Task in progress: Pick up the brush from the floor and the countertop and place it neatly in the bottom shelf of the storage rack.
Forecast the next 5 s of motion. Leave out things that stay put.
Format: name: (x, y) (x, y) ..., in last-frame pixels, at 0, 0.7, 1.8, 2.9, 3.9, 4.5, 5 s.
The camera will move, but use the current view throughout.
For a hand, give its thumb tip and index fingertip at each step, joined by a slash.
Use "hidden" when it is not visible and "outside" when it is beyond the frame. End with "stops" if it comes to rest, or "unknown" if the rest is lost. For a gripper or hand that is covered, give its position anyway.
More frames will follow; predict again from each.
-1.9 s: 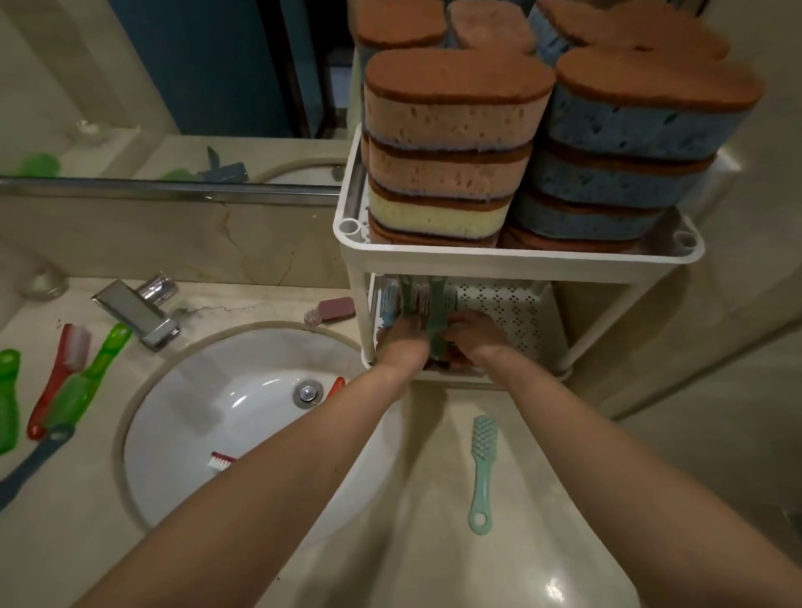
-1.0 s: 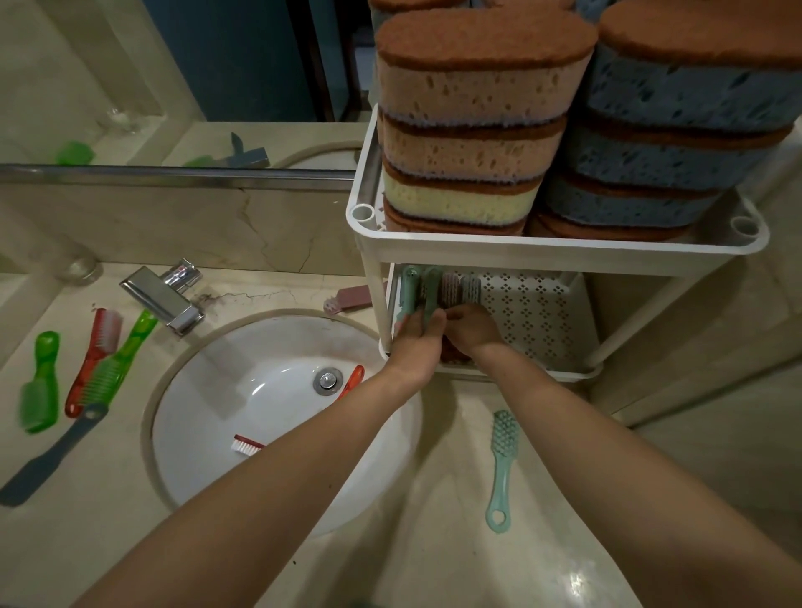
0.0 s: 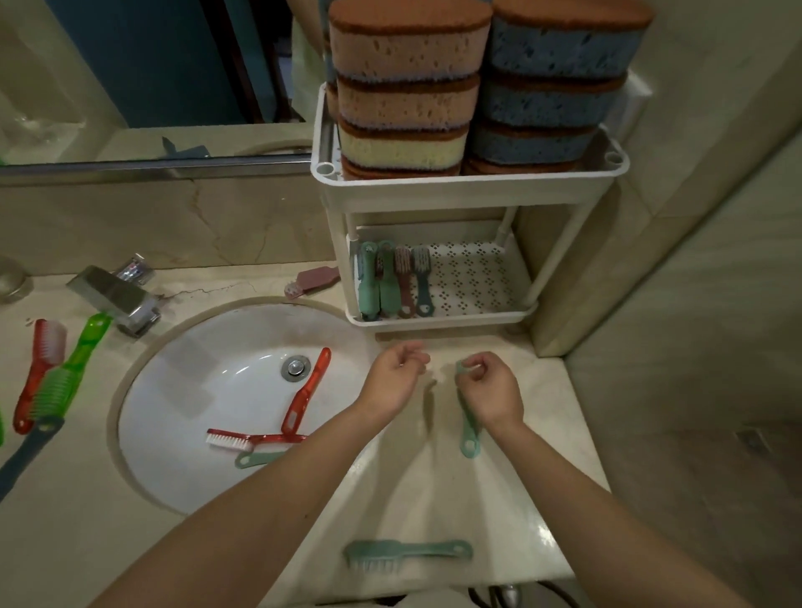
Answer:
mint green brush: (469, 414) (450, 416) (367, 434) (406, 303) (403, 274) (404, 270) (404, 278)
mint green brush: (407, 550) (407, 550) (367, 556) (458, 281) (423, 273) (422, 273) (421, 281)
left hand: (414, 359)/(426, 347) (413, 417)/(425, 392) (359, 454)/(358, 447) (395, 303)/(389, 286) (410, 289)/(408, 270) (399, 310)/(413, 277) (288, 379)/(308, 363)
right hand: (459, 375)/(462, 366) (456, 431)/(457, 422) (366, 557)/(374, 537) (458, 298)/(463, 294) (437, 289)/(435, 298) (435, 281)/(429, 278) (350, 366)/(341, 368)

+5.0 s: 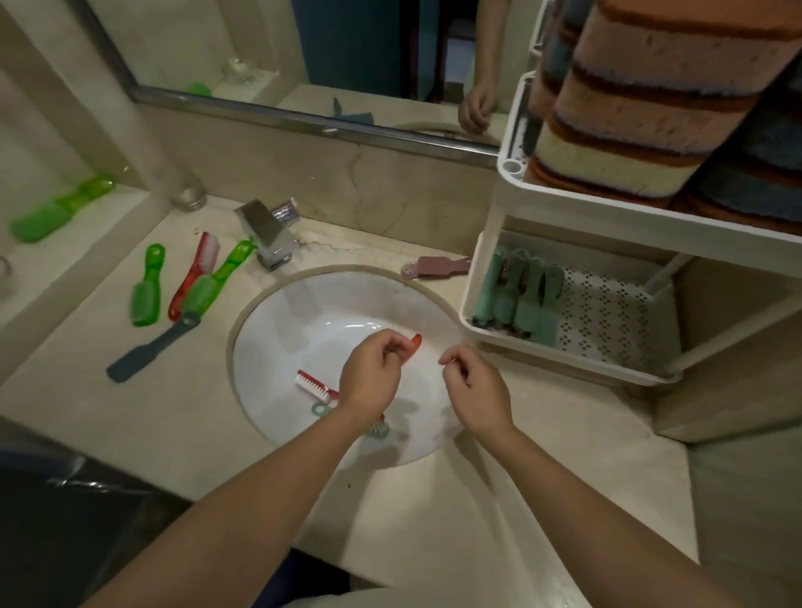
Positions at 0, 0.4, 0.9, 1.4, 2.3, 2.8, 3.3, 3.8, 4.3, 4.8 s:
red brush: (323, 390) (323, 390) (326, 384) (318, 367) (328, 359) (388, 389) (482, 427) (541, 382) (594, 348) (590, 312)
red brush: (412, 345) (412, 345) (412, 345) (412, 345) (391, 361) (437, 411) (518, 438) (572, 398) (623, 361) (615, 317)
left hand: (389, 356)/(413, 348) (324, 371)/(337, 366) (300, 378)/(303, 371) (327, 339)/(324, 340) (357, 349)/(349, 346) (423, 369)/(417, 362) (519, 405)/(510, 392) (580, 362)/(564, 352) (593, 358)/(593, 341) (564, 330)/(567, 308)
right hand: (450, 366)/(441, 365) (366, 388)/(358, 384) (347, 394)/(341, 394) (345, 362)/(340, 364) (372, 358)/(379, 361) (443, 359)/(427, 360) (534, 398)/(512, 383) (536, 439)/(541, 416) (585, 391)/(589, 375) (588, 340)/(590, 328)

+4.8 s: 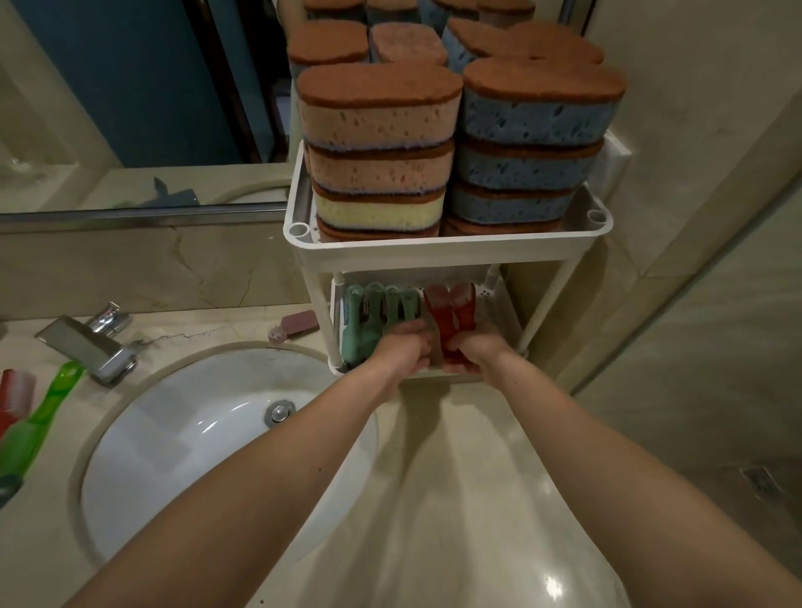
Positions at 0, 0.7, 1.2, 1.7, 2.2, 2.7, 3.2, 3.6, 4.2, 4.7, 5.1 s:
red brush: (11, 399) (11, 399) (11, 399) (11, 399) (11, 399) (11, 399) outside outside (56, 351) (293, 393) (370, 422)
bright green brush: (38, 421) (38, 421) (38, 421) (38, 421) (38, 421) (38, 421) (45, 419) outside (86, 401) (263, 448) (339, 472)
left hand: (423, 348)/(423, 325) (446, 330)/(447, 320) (433, 349)/(431, 333) (286, 418)/(301, 398) (46, 499)/(63, 473) outside outside outside (19, 387)/(56, 409) (248, 428)/(250, 454) (335, 454)/(336, 482)
right hand: (447, 348)/(444, 338) (456, 312)/(452, 329) (453, 335)/(443, 327) (333, 397)/(311, 393) (134, 446)/(104, 451) (15, 455)/(13, 428) (17, 458)/(6, 436) outside (32, 337)/(52, 362) (278, 414)/(270, 414) (350, 442)/(361, 439)

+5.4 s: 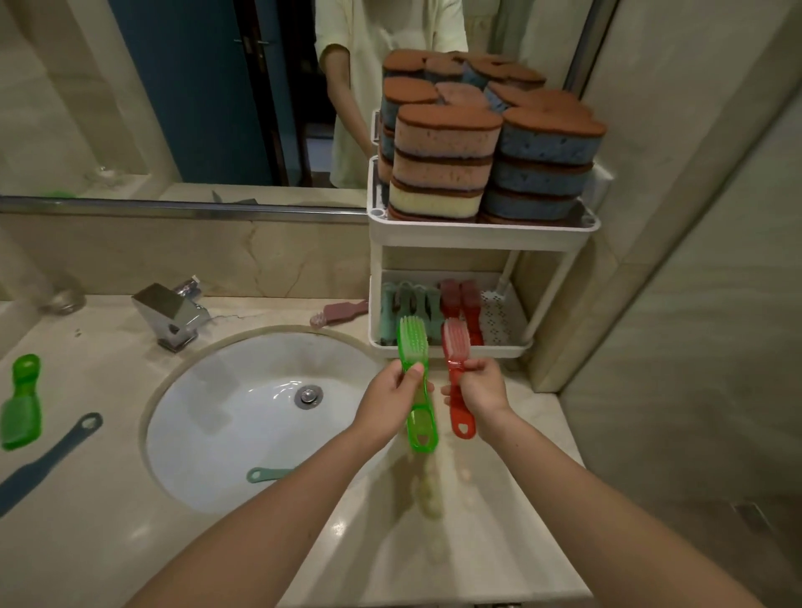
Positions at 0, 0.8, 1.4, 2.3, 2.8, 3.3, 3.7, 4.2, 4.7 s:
red brush: (459, 377) (494, 310) stops
bright green brush: (417, 382) (439, 333) (442, 329) (463, 303) (455, 316) stops
left hand: (418, 364)/(424, 378) (442, 319)/(444, 321) (444, 317)/(452, 318) (453, 303)/(466, 291) (438, 325)/(453, 308) (427, 330)/(440, 311) (377, 355)/(391, 338) (210, 416)/(227, 396) outside/(12, 419)
right hand: (460, 379)/(462, 366) (480, 309)/(483, 311) (485, 296)/(483, 304) (465, 310)/(467, 303) (463, 320)/(459, 330) (468, 327)/(463, 330) (415, 350)/(407, 341) (266, 392)/(249, 388) (67, 406)/(49, 401)

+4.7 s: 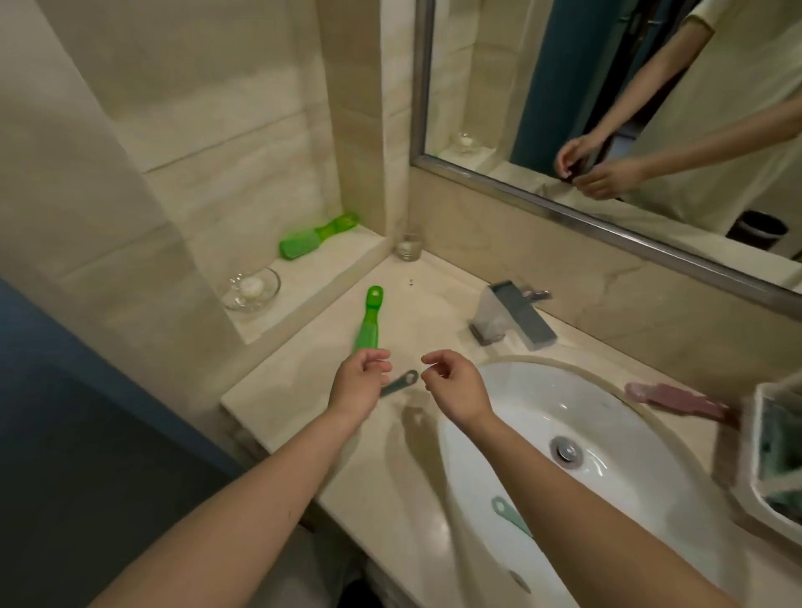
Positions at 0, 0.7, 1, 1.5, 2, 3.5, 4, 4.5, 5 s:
bright green brush: (370, 321) (371, 327) (366, 288) (344, 246) (355, 251) (663, 450) outside outside outside
bright green brush: (317, 236) (317, 236) (317, 236) (317, 236) (331, 242) (606, 396) (790, 541) outside outside
left hand: (373, 373)/(387, 358) (356, 340)/(354, 331) (344, 302)/(349, 293) (318, 249)/(321, 232) (313, 260)/(315, 241) (594, 449)/(593, 429) (765, 607)/(766, 576) outside outside
right hand: (430, 375)/(420, 363) (372, 338)/(386, 331) (361, 309)/(362, 305) (339, 266)/(339, 261) (350, 267)/(351, 264) (634, 462)/(635, 468) outside outside outside

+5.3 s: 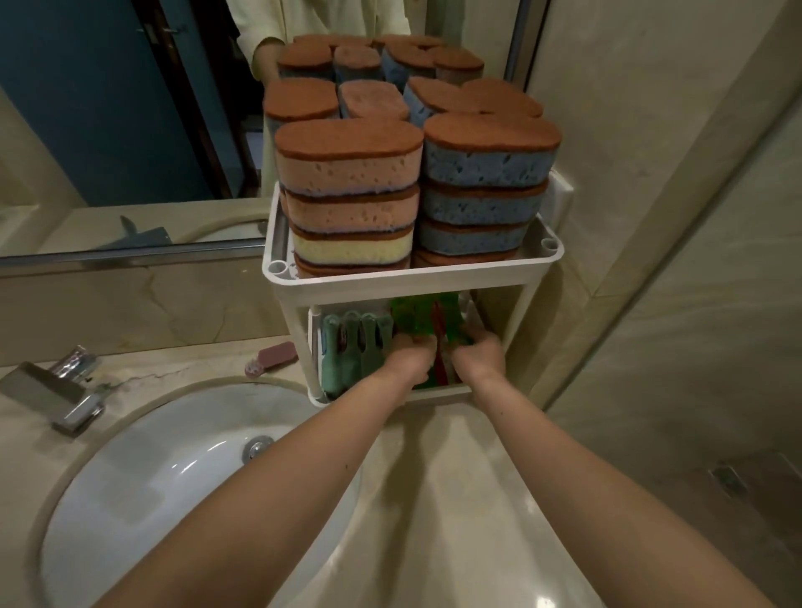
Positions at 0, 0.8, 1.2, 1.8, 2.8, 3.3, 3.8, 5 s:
bright green brush: (424, 321) (437, 320) (430, 320) (433, 336) stops
dark blue brush: outside outside outside outside outside outside outside (148, 554)
left hand: (429, 333)/(432, 344) (446, 327)/(444, 340) (436, 318)/(446, 330) (388, 375)/(399, 369) outside outside outside (139, 542)/(156, 535)
right hand: (449, 336)/(452, 325) (454, 347)/(448, 337) (455, 348)/(448, 333) (427, 378)/(420, 357) outside outside outside (232, 572)/(239, 557)

